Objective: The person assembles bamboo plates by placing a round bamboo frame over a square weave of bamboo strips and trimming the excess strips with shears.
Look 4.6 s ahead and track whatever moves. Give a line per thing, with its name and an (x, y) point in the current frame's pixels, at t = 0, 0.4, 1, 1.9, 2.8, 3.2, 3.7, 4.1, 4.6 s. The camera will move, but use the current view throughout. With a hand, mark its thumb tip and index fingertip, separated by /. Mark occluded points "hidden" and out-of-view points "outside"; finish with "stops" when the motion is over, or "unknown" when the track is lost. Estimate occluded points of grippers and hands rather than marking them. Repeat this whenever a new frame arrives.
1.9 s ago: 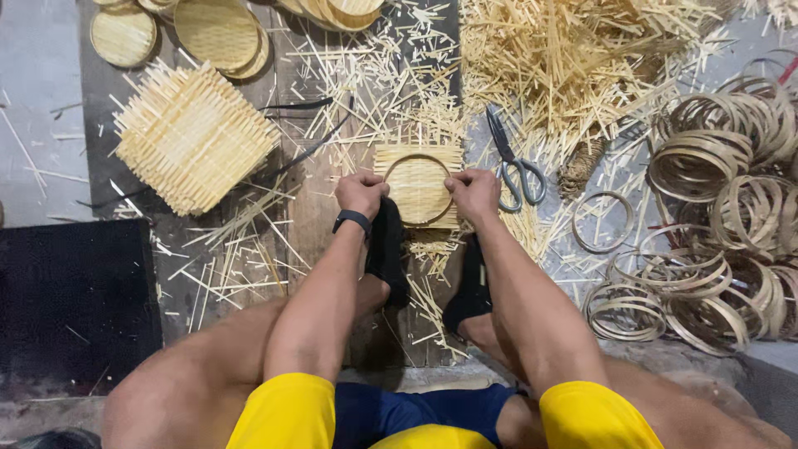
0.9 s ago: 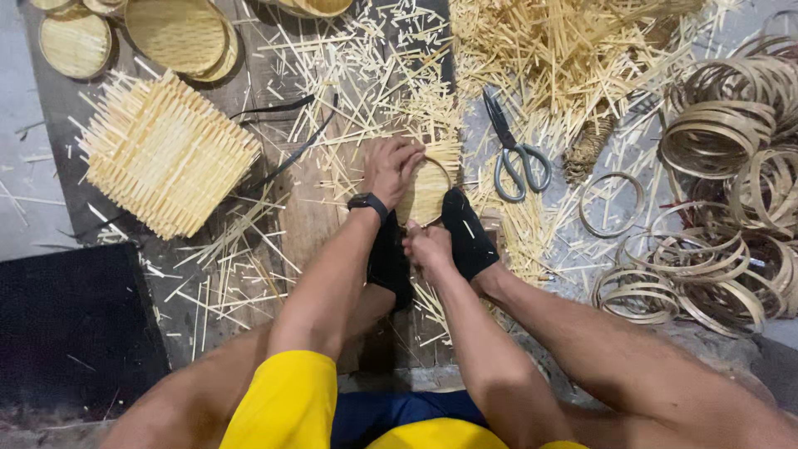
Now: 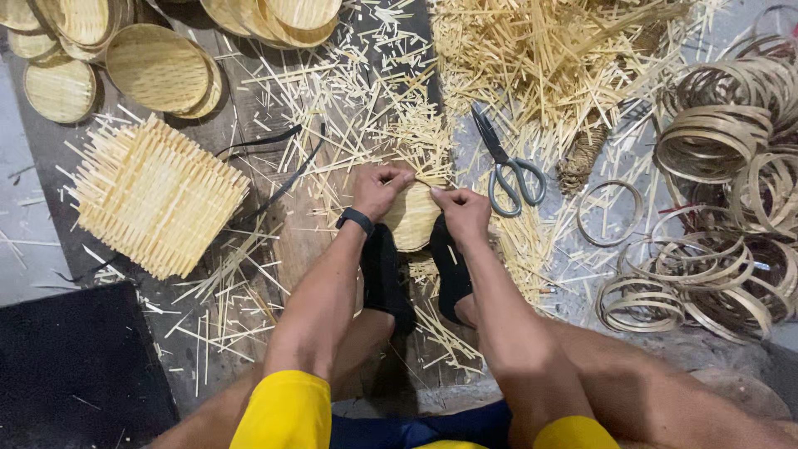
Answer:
metal shears: (505, 163) (505, 163) (497, 175) (476, 208) (479, 202) (481, 202) (469, 203) (465, 202) (462, 201)
round wooden mould block: hidden hidden (393, 219) (414, 207) (423, 213) (419, 212) (413, 214) (407, 217) (413, 220)
left hand: (410, 177)/(407, 176) (410, 188)/(406, 174) (382, 253)/(382, 244) (430, 221)/(398, 181) (426, 227)/(419, 191) (423, 229)/(410, 195) (434, 228)/(418, 197) (429, 236)/(427, 209) (426, 234)/(412, 200)
right hand: (433, 191)/(439, 197) (456, 177)/(463, 188) (512, 214)/(526, 199) (474, 223)/(493, 203) (486, 219)/(507, 203) (487, 219)/(509, 197) (480, 218)/(499, 197) (474, 216)/(497, 198) (474, 219)/(495, 199)

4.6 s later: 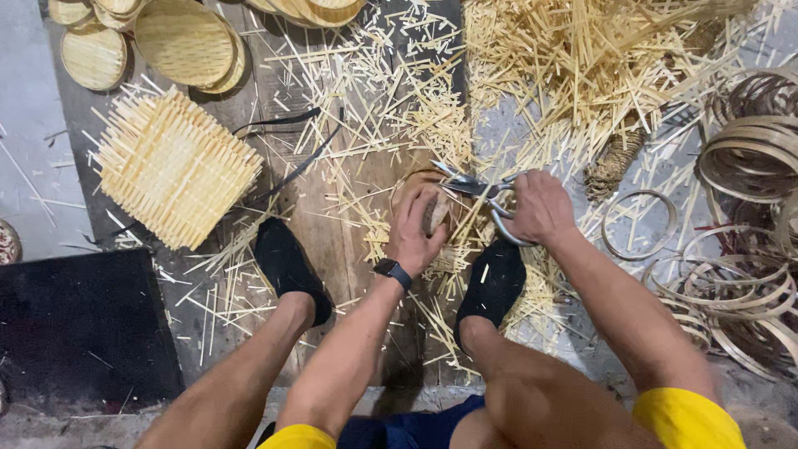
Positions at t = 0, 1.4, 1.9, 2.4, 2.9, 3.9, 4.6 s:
metal shears: (486, 191) (493, 191) (549, 172) stops
round bamboo frame: (424, 205) (433, 206) (434, 205) (445, 223) (435, 215) (435, 210) outside
woven bamboo mat: hidden hidden hidden hidden hidden (435, 206) outside
round wooden mould block: (429, 208) (436, 207) (433, 207) (443, 233) (434, 214) (454, 221) (445, 221)
left hand: (441, 226)/(429, 189) (422, 231)/(454, 213) (413, 178)/(408, 175) (431, 197)/(431, 187) (407, 214)/(410, 218) (414, 189)/(416, 193) (407, 183)/(408, 204)
right hand: (497, 212)/(524, 191) (510, 204)/(533, 191) (541, 201)/(574, 178) (471, 209)/(472, 207) (461, 224)/(466, 228) (450, 236)/(462, 211) (470, 228)/(464, 206)

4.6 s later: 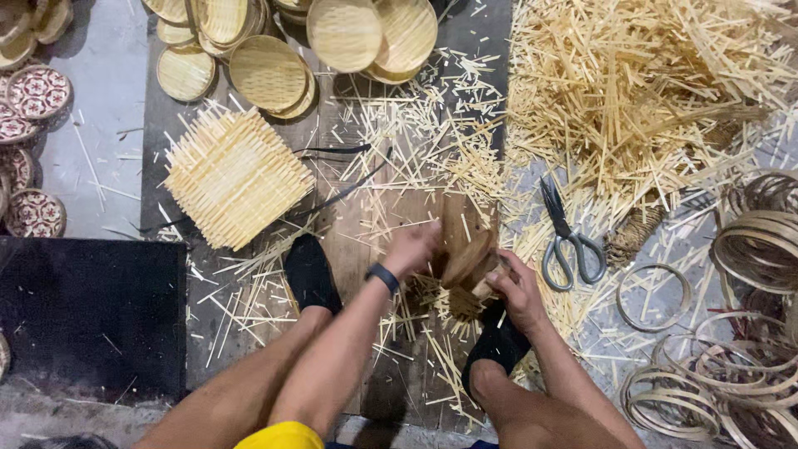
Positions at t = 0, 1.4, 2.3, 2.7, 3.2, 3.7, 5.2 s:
round wooden mould block: (471, 264) (447, 245) hidden hidden hidden hidden hidden
woven bamboo mat: hidden (340, 166) (453, 250) (449, 246) (450, 242) (451, 243) (454, 295)
woven bamboo mat: hidden (338, 158) (392, 198) (370, 186) stops
left hand: (437, 224)/(433, 243) (351, 205)/(350, 202) (355, 210)/(348, 204) (418, 247)/(401, 239) (418, 245)/(406, 239) (427, 249)/(411, 240) (614, 361)/(635, 330)
right hand: (494, 274)/(489, 254) (502, 251)/(490, 252) (477, 257)/(485, 268) (477, 256)/(480, 257) (478, 254)/(484, 259) (530, 258)/(535, 257) (652, 373)/(675, 368)

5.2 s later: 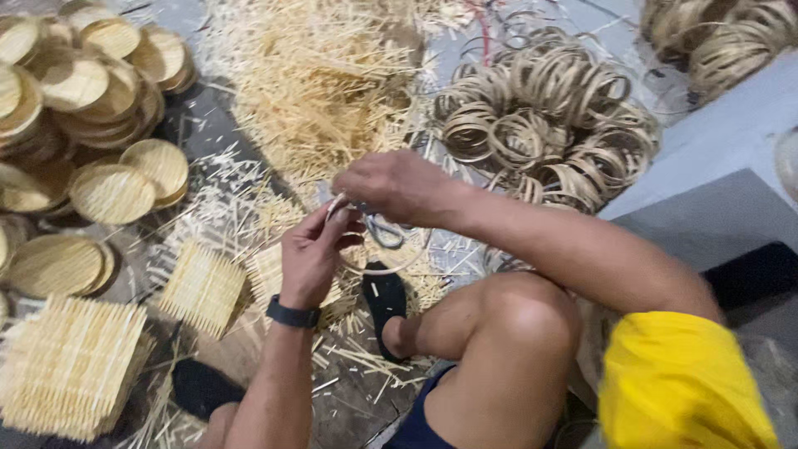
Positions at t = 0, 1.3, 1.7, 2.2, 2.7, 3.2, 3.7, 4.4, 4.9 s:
woven bamboo mat: (274, 274) (274, 274) (274, 274) (297, 270) (302, 273) (295, 270) (287, 268) stops
round bamboo frame: (380, 233) (269, 268) (282, 272) (328, 226) (328, 226) (329, 220) (227, 267) (269, 269) (275, 271)
left hand: (340, 212)/(348, 194) (215, 251)/(234, 249) (241, 244)/(245, 264) (265, 282)/(249, 288) (276, 291)/(270, 294) (256, 282)/(236, 286) (219, 254)/(238, 257) (260, 283)/(255, 280) (264, 282)/(259, 281)
right hand: (350, 200)/(351, 188) (298, 209)/(289, 229) (289, 216)/(313, 237) (327, 250)/(339, 238) (322, 263)/(332, 256) (330, 214)/(343, 213) (290, 212)/(288, 227) (315, 250)/(319, 242) (317, 253)/(322, 247)

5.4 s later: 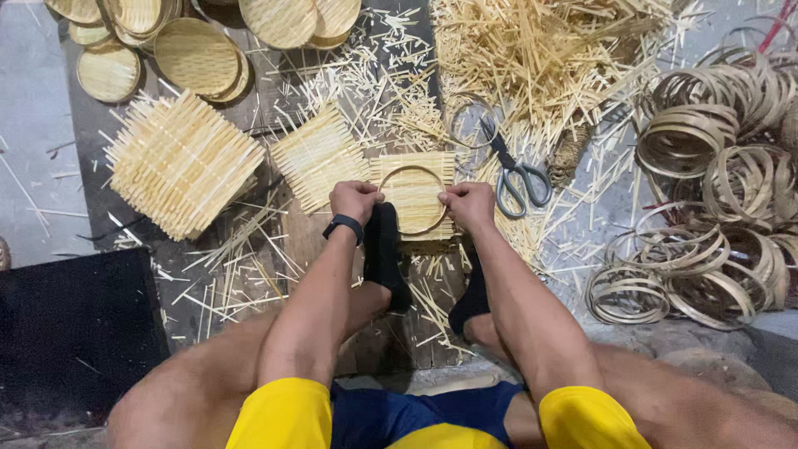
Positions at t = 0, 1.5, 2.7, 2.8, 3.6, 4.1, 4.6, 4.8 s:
metal shears: (511, 166) (511, 166) (511, 166) (511, 166) (516, 158) (517, 167) (501, 191) (488, 194)
round wooden mould block: hidden hidden hidden hidden (415, 204) (431, 178) (414, 185) (415, 180)
round bamboo frame: (411, 200) (419, 196) (414, 203) (415, 202) (433, 192) (447, 158) (422, 166) (422, 161)
left hand: (380, 196)/(374, 191) (417, 164)/(412, 170) (403, 179)/(389, 167) (413, 186)/(404, 169) (433, 225)/(411, 186) (429, 191)/(429, 151) (426, 201)/(408, 167) (430, 203)/(415, 171)
right hand: (442, 195)/(448, 192) (438, 186)/(444, 194) (466, 142)/(464, 140) (517, 135)/(521, 132) (485, 165)/(484, 164) (510, 208)/(527, 187) (501, 223)/(509, 213) (486, 216)/(504, 207)

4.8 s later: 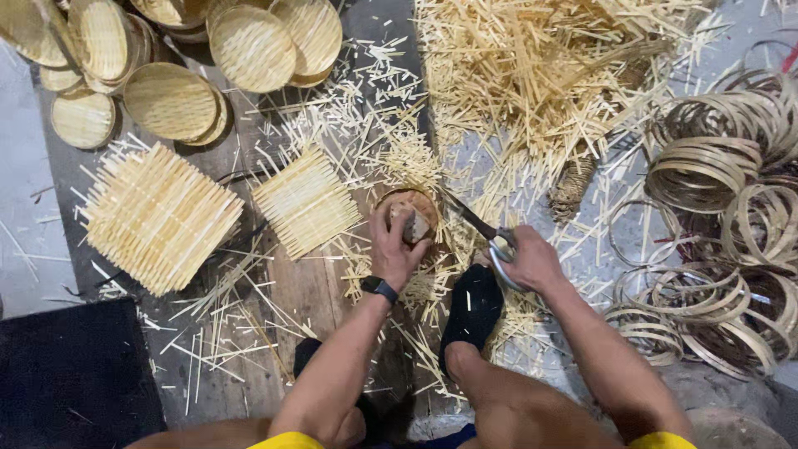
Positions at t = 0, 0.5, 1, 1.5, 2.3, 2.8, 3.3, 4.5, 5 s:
metal shears: (490, 234) (475, 217) (462, 217) (459, 218) (460, 217) (472, 216) (464, 219) (471, 214) (517, 199)
round wooden mould block: (409, 221) (411, 225) (414, 228) (406, 229) (405, 232) (403, 233) (399, 231) (407, 232) (416, 240)
left hand: (427, 243)/(408, 212) (418, 246)/(410, 218) (415, 252)/(412, 217) (412, 246)/(405, 213) (394, 254)/(413, 224) (415, 261)/(397, 212) (408, 248)/(387, 210) (407, 260)/(423, 218) (402, 212)/(403, 203)
right hand: (489, 253)/(511, 241) (483, 236)/(512, 222) (472, 236)/(495, 219) (479, 232)/(493, 220) (477, 235)/(493, 216) (478, 233)/(503, 222) (480, 233)/(497, 223) (488, 230)/(502, 223) (461, 237)/(467, 221)

